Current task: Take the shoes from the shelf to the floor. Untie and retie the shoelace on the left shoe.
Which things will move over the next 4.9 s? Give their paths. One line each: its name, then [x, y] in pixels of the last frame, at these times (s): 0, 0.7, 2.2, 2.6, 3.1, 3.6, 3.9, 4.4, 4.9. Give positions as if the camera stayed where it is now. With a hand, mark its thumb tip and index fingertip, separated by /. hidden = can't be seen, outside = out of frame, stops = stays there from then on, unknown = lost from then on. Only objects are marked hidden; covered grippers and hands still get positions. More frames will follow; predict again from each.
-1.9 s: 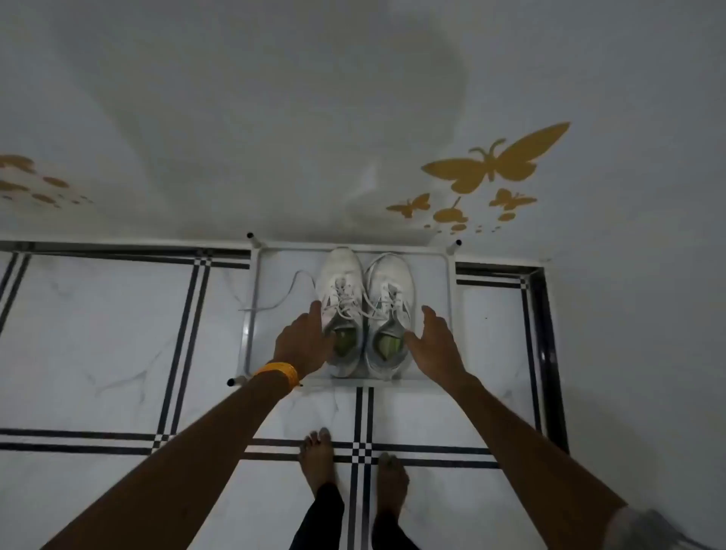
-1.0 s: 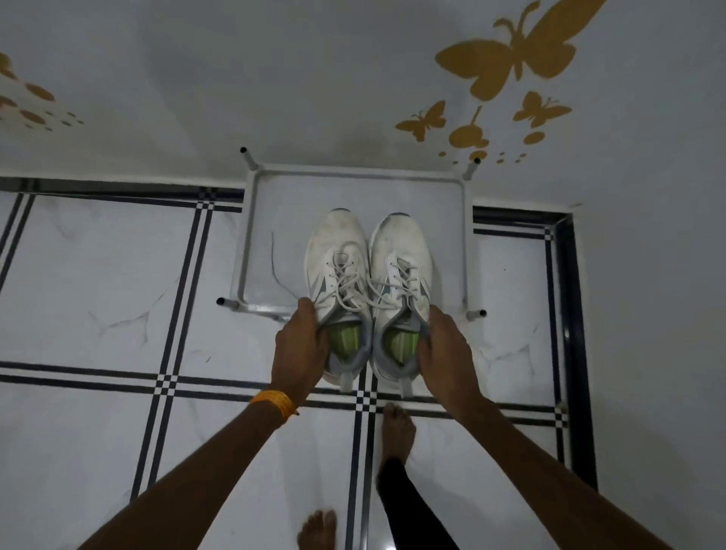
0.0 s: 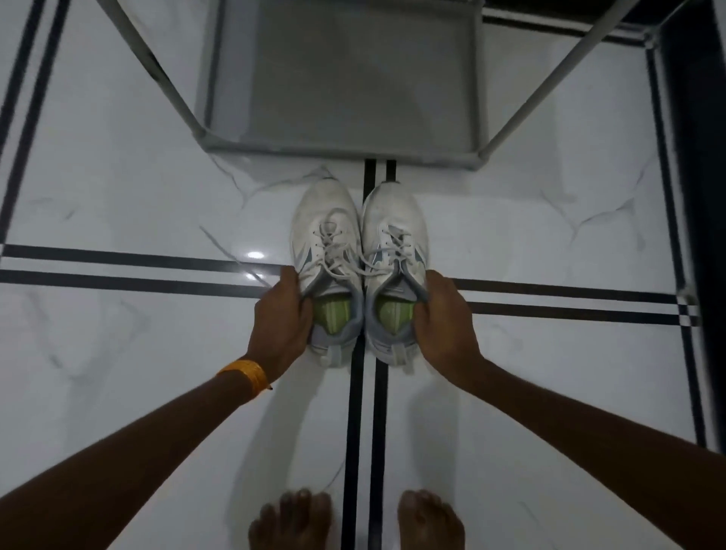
white and grey sneaker: [328, 270] [335, 295] [336, 292] [334, 300] [337, 317] [338, 324] [338, 328] [339, 329] [338, 307]
white and grey sneaker: [395, 271] [401, 310] stops
left hand: [308, 294]/[304, 286] [332, 281]/[314, 277] [320, 269]/[313, 278] [329, 286]/[312, 294] [333, 269]/[312, 291] [379, 244]/[351, 279] [341, 237]/[351, 261] [347, 245]/[354, 237] [353, 244]/[353, 260]
right hand: [422, 302]/[419, 287] [343, 284]/[352, 265] [359, 275]/[359, 278] [348, 290]/[363, 296] [378, 254]/[407, 268] [381, 247]/[362, 210] [378, 235]/[379, 249] [424, 137]/[418, 152] [374, 227]/[383, 223]

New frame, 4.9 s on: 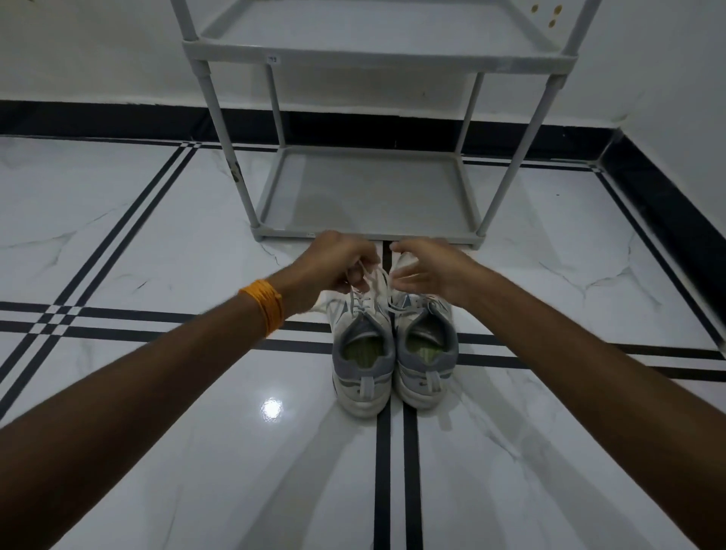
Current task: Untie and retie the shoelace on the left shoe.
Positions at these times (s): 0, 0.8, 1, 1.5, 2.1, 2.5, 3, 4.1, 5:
left hand: [374, 255]/[374, 270] [303, 290]/[289, 293] [291, 316]/[281, 314] [343, 322]/[339, 314] [322, 342]/[339, 313] [334, 337]/[332, 317] [325, 290]/[344, 303] [361, 303]/[359, 304] [364, 307]/[363, 288]
right hand: [391, 253]/[399, 258] [452, 282]/[473, 272] [467, 308]/[476, 306] [372, 317]/[373, 317] [386, 317]/[379, 322] [386, 326]/[392, 338] [372, 289]/[360, 288] [366, 303]/[370, 293] [369, 311]/[366, 305]

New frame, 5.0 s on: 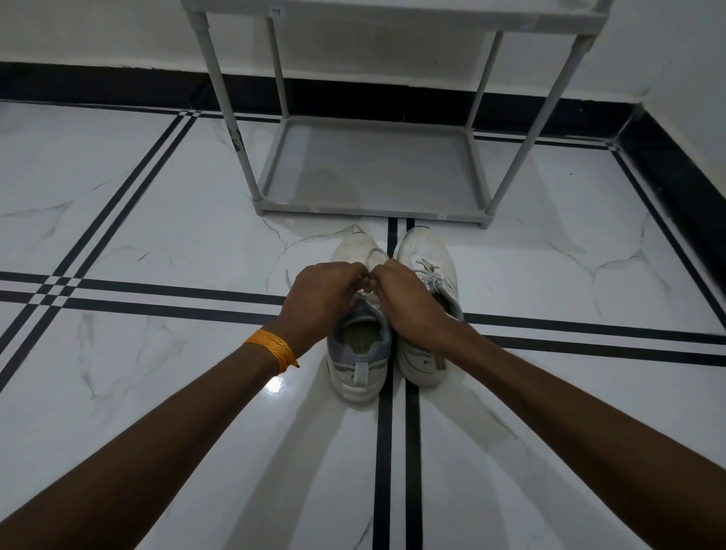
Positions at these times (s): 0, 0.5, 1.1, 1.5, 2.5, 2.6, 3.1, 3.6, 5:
left hand: [368, 284]/[368, 265] [361, 280]/[364, 297] [333, 273]/[341, 270] [335, 299]/[335, 296] [317, 304]/[322, 286] [316, 281]/[316, 283] [298, 293]/[292, 299] [310, 290]/[313, 274] [326, 328]/[330, 311]
right hand: [374, 289]/[371, 282] [372, 275]/[369, 279] [385, 272]/[393, 281] [405, 300]/[416, 304] [416, 289]/[420, 296] [419, 288]/[419, 292] [428, 299]/[423, 293] [409, 291]/[404, 281] [392, 313]/[385, 309]

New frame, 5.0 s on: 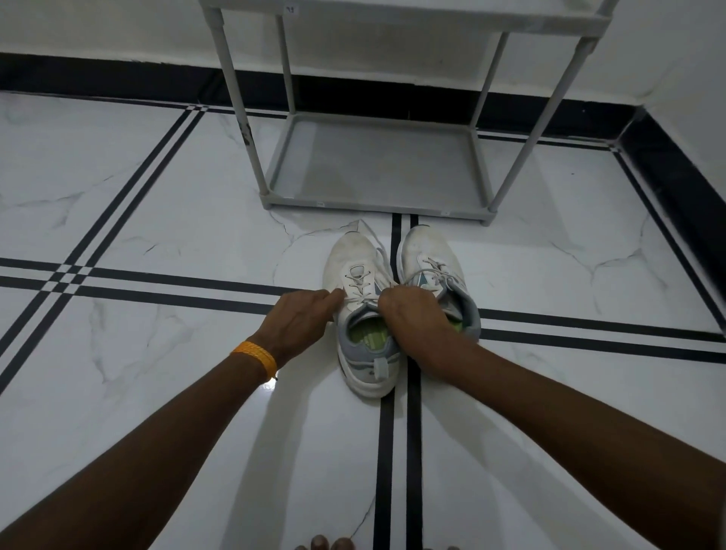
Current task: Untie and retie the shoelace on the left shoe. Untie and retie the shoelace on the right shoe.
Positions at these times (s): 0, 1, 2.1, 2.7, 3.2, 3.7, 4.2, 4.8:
white and grey sneaker: [362, 312] [346, 304] stops
white and grey sneaker: [439, 299] [444, 301] [443, 303] [453, 304] [451, 307] [454, 305] [452, 306] [447, 305]
left hand: [331, 319]/[335, 303] [426, 293]/[427, 293] [435, 301]/[419, 301] [450, 257]/[418, 266] [459, 255]/[436, 258] [454, 249]/[455, 257] [450, 252]/[450, 218] [446, 250]/[443, 265]
right hand: [395, 304]/[389, 301] [455, 284]/[451, 278] [440, 305]/[475, 309] [457, 252]/[488, 250] [473, 232]/[455, 208] [477, 204]/[467, 226] [500, 191]/[498, 189] [467, 248]/[471, 240]

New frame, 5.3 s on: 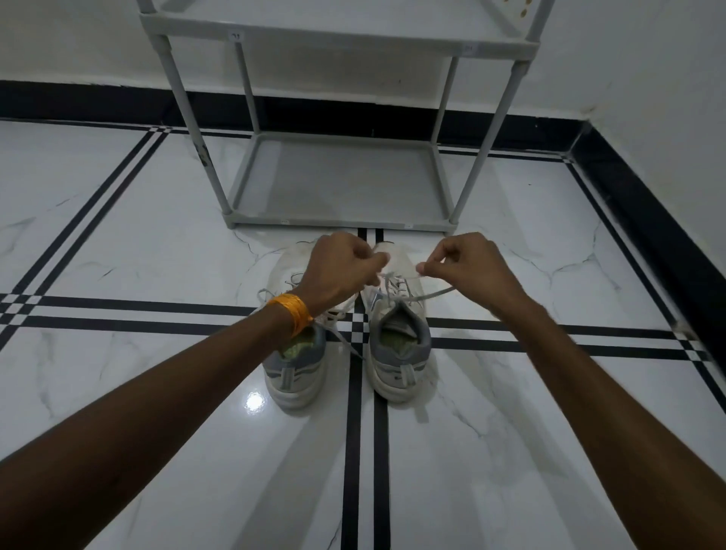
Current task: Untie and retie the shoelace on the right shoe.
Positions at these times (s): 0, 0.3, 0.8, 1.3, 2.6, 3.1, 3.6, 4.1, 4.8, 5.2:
white and grey sneaker: [396, 319] [392, 318] [391, 319] [385, 316] stops
left hand: [387, 251]/[378, 270] [350, 294]/[335, 292] [384, 304]/[383, 302] [359, 308]/[361, 299] [367, 265]/[377, 275] [378, 288]/[378, 282] [383, 291]/[382, 285] [385, 284]/[380, 282] [378, 287]/[379, 305] [377, 287]/[380, 301]
right hand: [417, 265]/[430, 270] [464, 309]/[480, 295] [402, 310]/[411, 314] [409, 320]/[414, 305] [390, 281]/[385, 273] [391, 291]/[385, 276] [385, 296]/[386, 274] [385, 290]/[383, 284] [396, 284]/[389, 277] [383, 291]/[387, 285]

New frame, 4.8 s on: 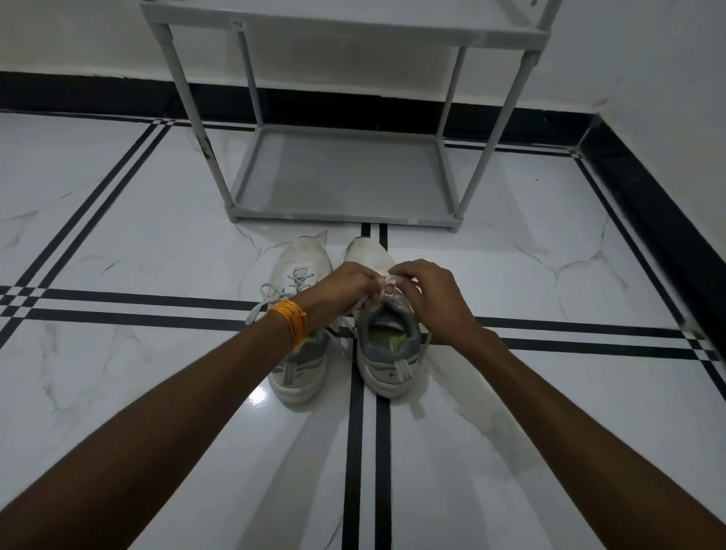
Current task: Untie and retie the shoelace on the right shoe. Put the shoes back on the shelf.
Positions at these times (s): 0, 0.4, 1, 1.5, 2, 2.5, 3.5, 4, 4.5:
white and grey sneaker: [298, 316] [298, 316] [298, 316] [298, 316] [298, 316] [298, 316] [298, 316] [271, 319] [300, 268]
white and grey sneaker: [383, 315] [383, 315] [382, 314] [384, 314] [385, 313] [383, 315] [381, 316] [378, 316] [368, 301]
left hand: [381, 283]/[382, 301] [380, 282]/[383, 297] [346, 297]/[347, 295] [318, 304]/[321, 296] [326, 300]/[329, 293] [381, 298]/[380, 297] [374, 298]/[361, 302] [273, 330]/[255, 267] [295, 307]/[288, 283]
right hand: [399, 279]/[392, 273] [386, 287]/[390, 281] [435, 308]/[439, 316] [439, 310]/[446, 317] [436, 317]/[448, 332] [392, 311]/[398, 297] [407, 307]/[408, 317] [380, 322]/[404, 293] [386, 310]/[386, 294]

